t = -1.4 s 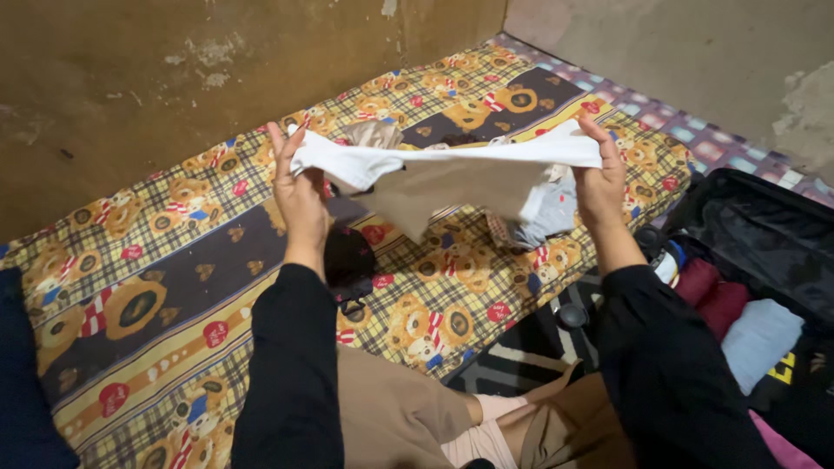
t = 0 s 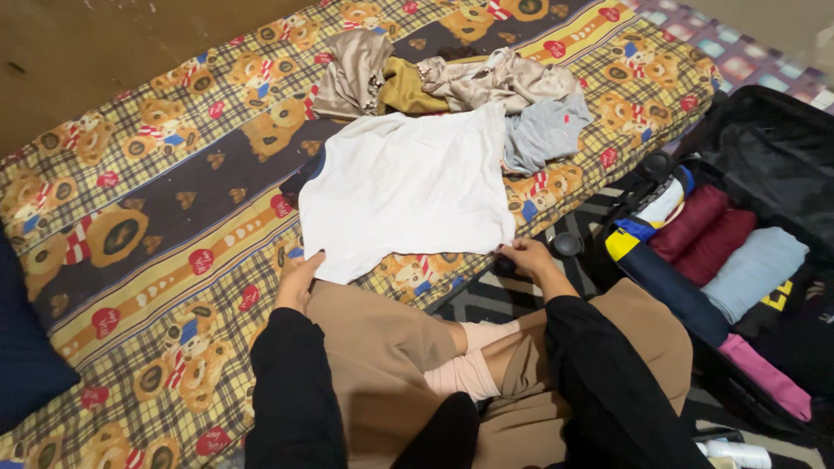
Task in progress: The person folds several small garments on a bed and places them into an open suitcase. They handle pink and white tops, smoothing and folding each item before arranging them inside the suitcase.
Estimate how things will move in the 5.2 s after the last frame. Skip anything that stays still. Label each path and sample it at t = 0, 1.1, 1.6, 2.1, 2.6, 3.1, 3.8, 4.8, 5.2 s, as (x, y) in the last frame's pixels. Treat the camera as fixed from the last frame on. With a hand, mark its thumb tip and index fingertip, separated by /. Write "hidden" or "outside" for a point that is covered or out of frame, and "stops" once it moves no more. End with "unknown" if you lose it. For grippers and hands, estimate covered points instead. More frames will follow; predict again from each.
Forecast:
white T-shirt: (410, 189) (408, 199) (408, 199) (410, 201) (409, 210) (410, 201) (410, 202) (425, 203) (411, 191)
small grey garment with pink mark: (543, 133) (543, 133) (543, 133) (543, 133) (543, 133) (543, 133) (560, 88) (562, 95) (562, 95)
left hand: (324, 252)/(326, 254) (316, 276)/(302, 272) (319, 236)/(309, 247) (322, 234)/(317, 239) (299, 254)/(285, 245) (392, 201)/(383, 179) (376, 164)/(366, 155) (338, 116)/(327, 109) (398, 173)/(394, 160)
right hand: (499, 246)/(505, 252) (510, 252)/(518, 247) (506, 226)/(517, 233) (510, 218)/(508, 224) (527, 232)/(532, 225) (509, 172)/(505, 162) (515, 117)/(511, 124) (507, 102)/(513, 91) (417, 179)/(419, 153)

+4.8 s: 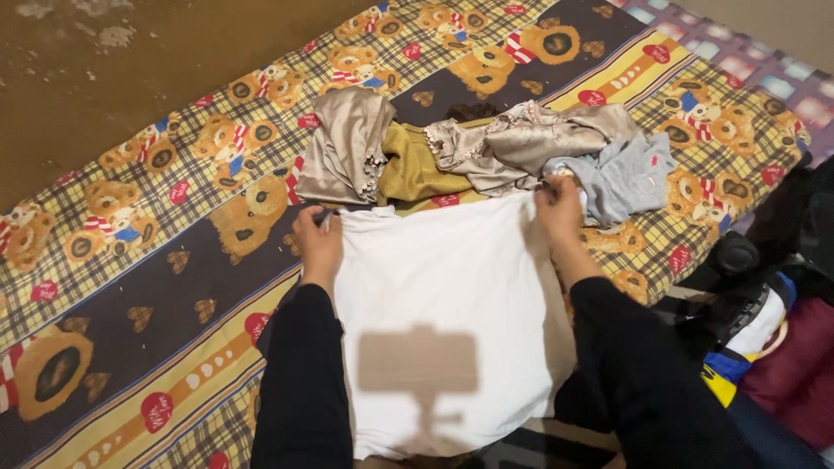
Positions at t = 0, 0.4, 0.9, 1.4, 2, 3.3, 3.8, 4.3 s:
white T-shirt: (443, 319) (425, 311) (432, 313) (429, 316) (428, 319) (425, 332) (428, 333) (431, 294)
left hand: (335, 215)/(321, 208) (409, 290)/(403, 272) (341, 277)/(324, 255) (315, 334)/(300, 316) (301, 367)/(298, 373) (297, 435)/(314, 417) (289, 452)/(306, 423) (295, 315)/(310, 317)
right hand: (539, 191)/(547, 178) (432, 294)/(434, 261) (566, 261)/(569, 238) (553, 332)/(573, 346) (556, 351)/(554, 344) (568, 413)/(543, 398) (580, 399)/(548, 383) (575, 312)/(559, 303)

